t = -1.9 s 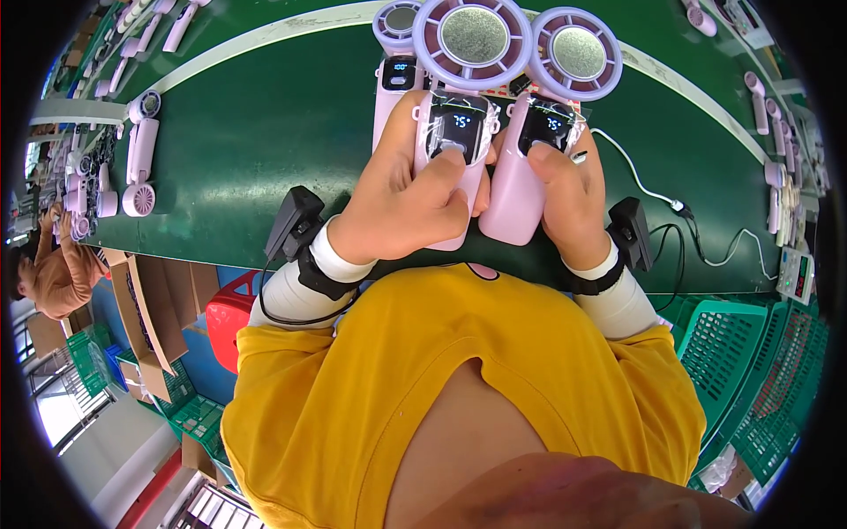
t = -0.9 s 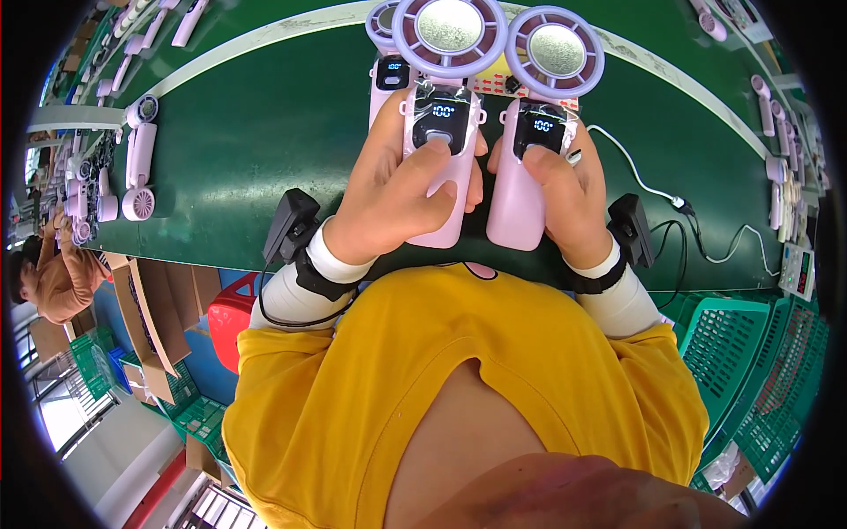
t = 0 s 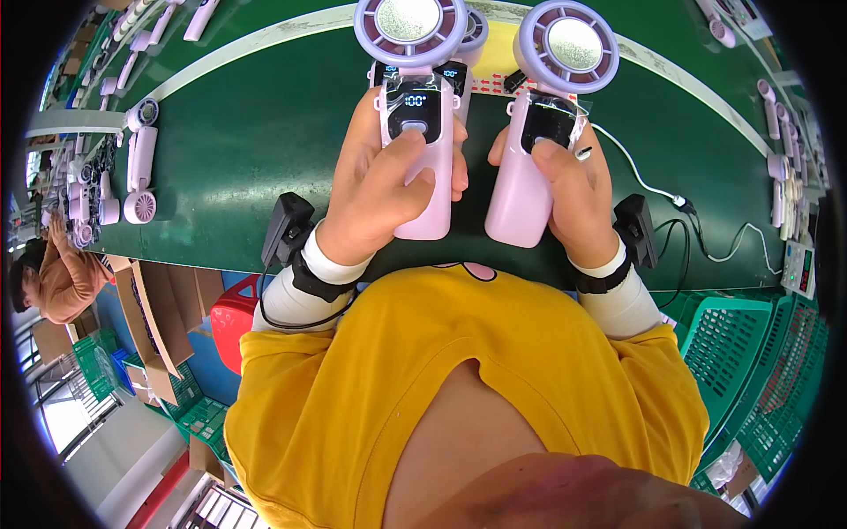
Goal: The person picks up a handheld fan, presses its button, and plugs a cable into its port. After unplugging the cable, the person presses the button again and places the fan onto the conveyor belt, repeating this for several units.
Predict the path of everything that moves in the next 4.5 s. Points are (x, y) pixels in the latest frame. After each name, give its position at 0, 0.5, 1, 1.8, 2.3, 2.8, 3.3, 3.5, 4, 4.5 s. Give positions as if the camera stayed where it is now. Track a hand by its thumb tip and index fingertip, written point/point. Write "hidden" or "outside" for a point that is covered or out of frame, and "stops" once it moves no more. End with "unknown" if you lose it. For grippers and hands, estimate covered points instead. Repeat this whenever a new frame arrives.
lilac handheld fan: (416, 115) (425, 123) (436, 135) (436, 137) (375, 108) (319, 86) (345, 89) stops
lilac handheld fan: (543, 132) (544, 130) (524, 131) (519, 138) (520, 134) (544, 92) (502, 83) (505, 80) (509, 96) (508, 99)
white charging cable: (631, 164) (630, 161) (618, 149) (614, 148) (621, 146) (624, 151) (537, 188) (543, 187) (569, 179) (571, 171)
left hand: (425, 160)/(428, 89) (431, 175)/(435, 98) (439, 187)/(447, 112) (444, 190)/(448, 114) unknown
right hand: (544, 140)/(523, 103) (542, 140)/(520, 105) (523, 150)/(509, 115) (520, 161)/(505, 122) (518, 165)/(505, 117) (559, 87)/(518, 90) (513, 80)/(499, 91) (510, 83)/(503, 89) (528, 90)/(533, 104) (563, 88)/(572, 96)

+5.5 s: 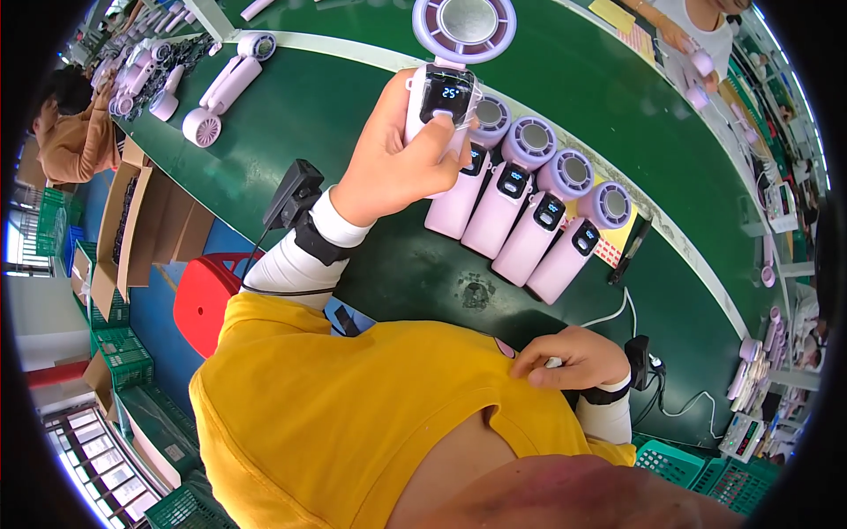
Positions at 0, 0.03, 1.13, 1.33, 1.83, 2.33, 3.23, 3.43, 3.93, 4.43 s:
lilac handheld fan: (580, 245) (580, 245) (580, 245) (580, 245) (580, 245) (580, 245) (582, 250) (609, 256) (702, 281) (716, 312)
lilac handheld fan: (445, 101) (444, 101) (393, 131) (393, 142) (410, 135) (417, 140) (441, 141) stops
white charging cable: (611, 315) (612, 315) (628, 289) (628, 288) (575, 342) (574, 337) (575, 331) (581, 330) (651, 337) (654, 349)
left hand: (452, 134)/(454, 86) (453, 135)/(455, 87) (385, 121)/(405, 123) (386, 132)/(398, 137) (407, 149)/(412, 131) (426, 149)/(418, 134) (555, 283)/(562, 256) (587, 304)/(583, 269) (656, 322)/(656, 287) (640, 329)/(662, 271)
right hand: (530, 382)/(517, 375) (531, 381)/(517, 373) (578, 325)/(566, 327) (580, 315)/(569, 317) (591, 274)/(582, 275) (595, 258)/(596, 246) (591, 236)/(581, 250) (621, 237)/(603, 243) (769, 253)/(753, 226) (782, 330)/(796, 268)

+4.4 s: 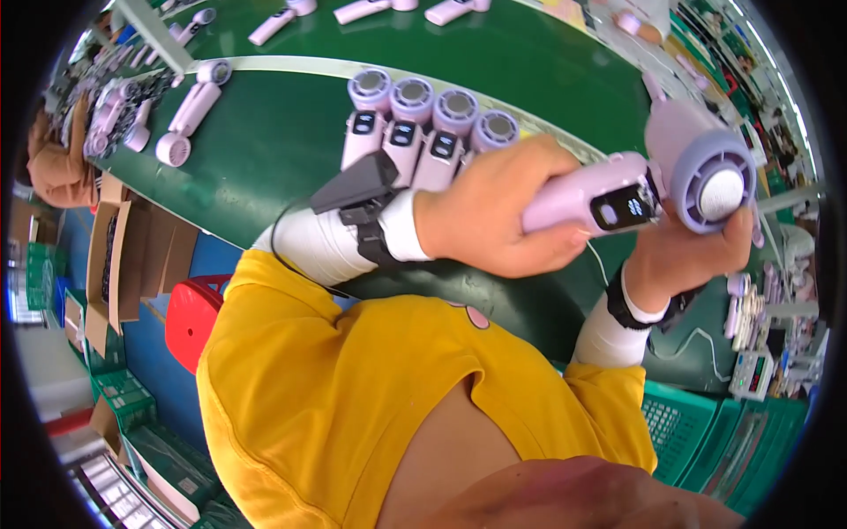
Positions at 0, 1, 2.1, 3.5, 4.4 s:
lilac handheld fan: (635, 192) (598, 190) outside (662, 174) hidden
white charging cable: (597, 259) (593, 288) (621, 242) (629, 256) (658, 250)
left hand: (570, 238)/(571, 174) (593, 201)/(614, 199) (229, 499)/(122, 333) (561, 186)/(632, 116) (427, 288)/(538, 92)
right hand: (736, 205)/(729, 141) (718, 166)/(692, 124) (699, 185)/(685, 173) (642, 223)/(628, 244) (726, 222)/(711, 233)

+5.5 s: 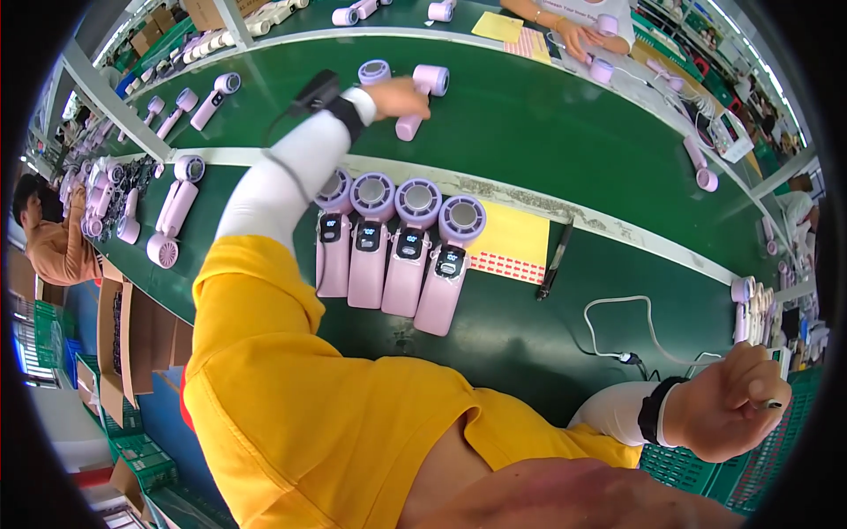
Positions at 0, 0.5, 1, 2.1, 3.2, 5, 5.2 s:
lilac handheld fan: (418, 103) (589, 160) stops
lilac handheld fan: (332, 234) (324, 220) (490, 261) (551, 342) (530, 315) (347, 71) (415, 91)
white charging cable: (635, 299) (619, 311) (550, 356) (580, 392) (572, 391) (636, 315) (642, 312)
left hand: (418, 109)/(412, 97) (329, 246)/(309, 233) (483, 319)/(466, 265) (490, 410)/(530, 299) (518, 322)/(551, 272) (365, 79)/(362, 59) (421, 102)/(413, 88)
right hand: (770, 419)/(750, 397) (767, 406)/(744, 378) (619, 291)/(601, 206) (747, 368)/(705, 257) (614, 357)/(577, 344) (781, 345)/(763, 320) (778, 366)/(761, 338)

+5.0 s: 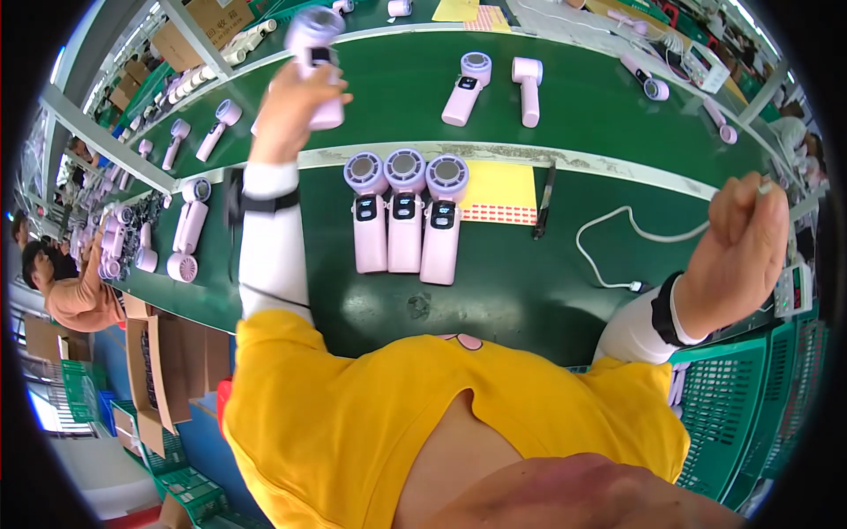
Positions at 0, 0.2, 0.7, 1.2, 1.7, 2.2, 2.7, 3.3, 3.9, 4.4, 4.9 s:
lilac handheld fan: (367, 212) (367, 212) (368, 205) (495, 232) (509, 222) (495, 230) (278, 466) (457, 194) (490, 202) (480, 180) (211, 320)
lilac handheld fan: (318, 69) (385, 81) (530, 107) stops
white charging cable: (615, 212) (619, 206) (604, 201) (550, 252) (554, 254) (562, 251) (562, 240) (544, 257) (559, 265) (541, 255) (584, 230)
left hand: (336, 75)/(331, 60) (395, 91)/(385, 81) (379, 208)/(357, 189) (481, 281)/(455, 229) (492, 256)/(483, 197) (496, 279)/(518, 212) (261, 494)/(181, 392) (437, 172)/(485, 176) (477, 218)/(518, 159) (489, 220)/(498, 135) (187, 377)/(192, 226)
right hand: (774, 201)/(746, 183) (779, 221)/(749, 198) (780, 205)/(745, 194) (589, 151)/(542, 115) (584, 106)/(514, 129) (644, 186)/(584, 117) (581, 148)/(570, 132) (536, 190)/(525, 203) (549, 234)/(551, 244) (528, 197)/(524, 218) (660, 181)/(633, 171)

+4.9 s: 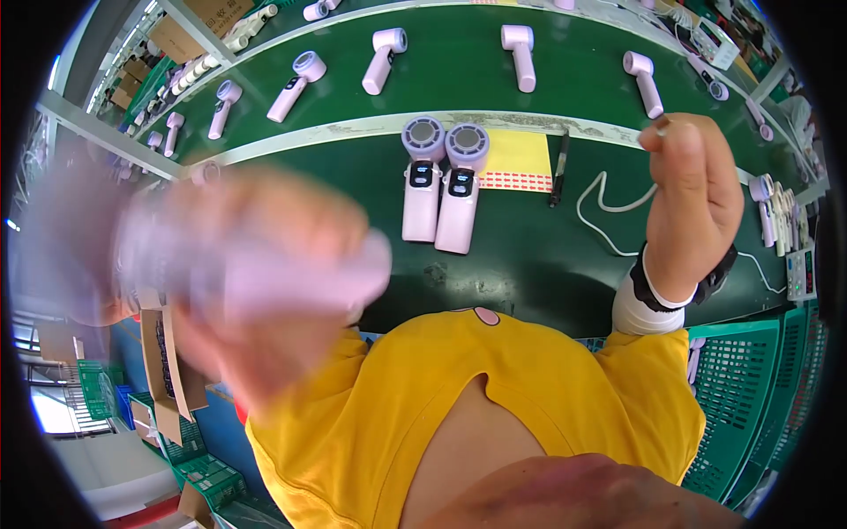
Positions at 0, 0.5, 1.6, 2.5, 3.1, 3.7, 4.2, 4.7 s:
lilac handheld fan: (218, 264) (320, 38) (452, 67) stops
lilac handheld fan: (383, 60) (383, 60) (357, 107) (349, 156) (363, 173) (366, 171) (384, 176) (381, 180)
white charging cable: (598, 183) (619, 170) (621, 188) (618, 180) (607, 178) (614, 176) (629, 174) (629, 177)
left hand: (194, 334)/(203, 182) (365, 59)/(353, 36) (380, 119)/(382, 105) (372, 172)/(369, 149) (380, 196)/(377, 165) (370, 186)/(371, 178) (424, 192)/(404, 190) (491, 221)/(460, 201)
right hand: (670, 132)/(643, 124) (766, 172)/(737, 139) (782, 214)/(748, 198) (796, 213)/(759, 174) (790, 215)/(750, 168) (793, 212)/(761, 189) unknown

